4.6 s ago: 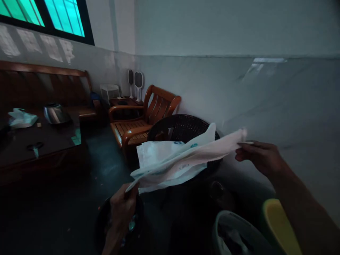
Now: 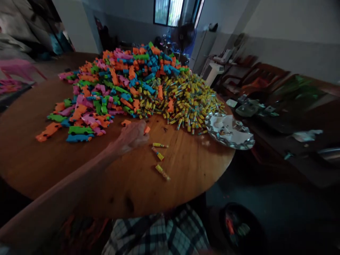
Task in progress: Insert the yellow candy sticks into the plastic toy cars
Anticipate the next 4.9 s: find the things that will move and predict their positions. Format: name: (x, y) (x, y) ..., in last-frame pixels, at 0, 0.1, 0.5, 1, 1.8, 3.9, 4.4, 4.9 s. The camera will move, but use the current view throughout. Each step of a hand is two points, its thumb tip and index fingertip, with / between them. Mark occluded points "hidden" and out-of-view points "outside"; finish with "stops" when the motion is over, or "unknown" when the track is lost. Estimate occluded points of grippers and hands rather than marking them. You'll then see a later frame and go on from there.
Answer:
orange toy car: (146, 130) (139, 139) (129, 148) (127, 148) (128, 150) hidden hidden hidden
yellow candy stick: (162, 172) (162, 172) (148, 164) (136, 149) (134, 149) hidden hidden hidden
orange toy car: (126, 123) (126, 123) (126, 123) (126, 123) (126, 123) (135, 125) (131, 133) (137, 133)
yellow candy stick: (160, 145) (160, 145) (160, 145) (160, 145) (160, 145) (154, 137) (146, 131) (144, 131)
left hand: (146, 134)/(144, 132) (138, 140)/(138, 140) (128, 149)/(132, 149) (124, 149)/(128, 149) (120, 152)/(128, 149) (126, 140)/(137, 136) (125, 139)/(132, 134) (132, 135)/(133, 136)

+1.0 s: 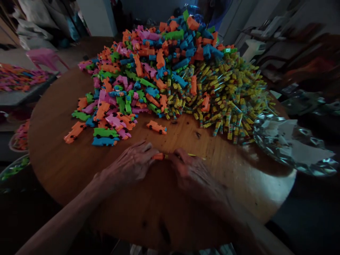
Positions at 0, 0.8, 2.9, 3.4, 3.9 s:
orange toy car: (156, 127) (156, 127) (167, 128) (163, 140) (168, 137)
yellow candy stick: (194, 156) (194, 156) (187, 142) (177, 134) (174, 134)
left hand: (155, 158)/(159, 158) (149, 159)/(158, 156) (156, 147)/(168, 142) (156, 146)/(164, 140) (162, 140)/(162, 140)
right hand: (178, 167)/(170, 163) (170, 157)/(170, 161) (192, 149)/(191, 147) (184, 139)/(182, 142) (182, 140)/(176, 138)

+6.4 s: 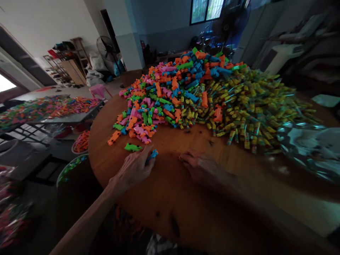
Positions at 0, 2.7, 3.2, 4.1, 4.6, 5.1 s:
green toy car: (133, 148) (140, 150) (170, 150) (175, 152) (175, 152) (118, 176)
yellow candy stick: hidden hidden hidden (183, 162) (155, 177) (122, 194)
left hand: (153, 158)/(155, 148) (139, 151)/(143, 149) (170, 154)/(172, 150) (175, 146)/(167, 152) (173, 146)/(167, 154) (124, 156)/(121, 154)
right hand: (188, 164)/(182, 162) (231, 146)/(227, 145) (205, 156)/(204, 159) (188, 168)/(183, 165) unknown

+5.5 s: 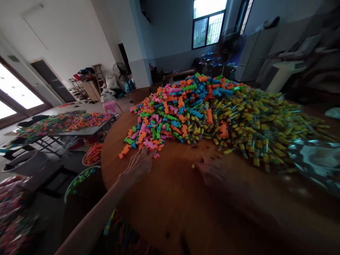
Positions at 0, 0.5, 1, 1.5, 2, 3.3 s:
pink toy car: (153, 152) (165, 167) (170, 167) (176, 171) stops
yellow candy stick: (194, 166) (195, 175) (196, 186) (187, 170) (186, 170) hidden
left hand: (150, 159)/(155, 154) (166, 173)/(166, 169) (172, 170)/(169, 166) (178, 173)/(180, 172) (178, 172)/(180, 172) (176, 171)/(178, 169)
right hand: (205, 169)/(196, 166) (198, 180)/(195, 182) (209, 190)/(195, 185) (195, 176)/(187, 171) (196, 176)/(187, 173) (190, 172)/(188, 174)

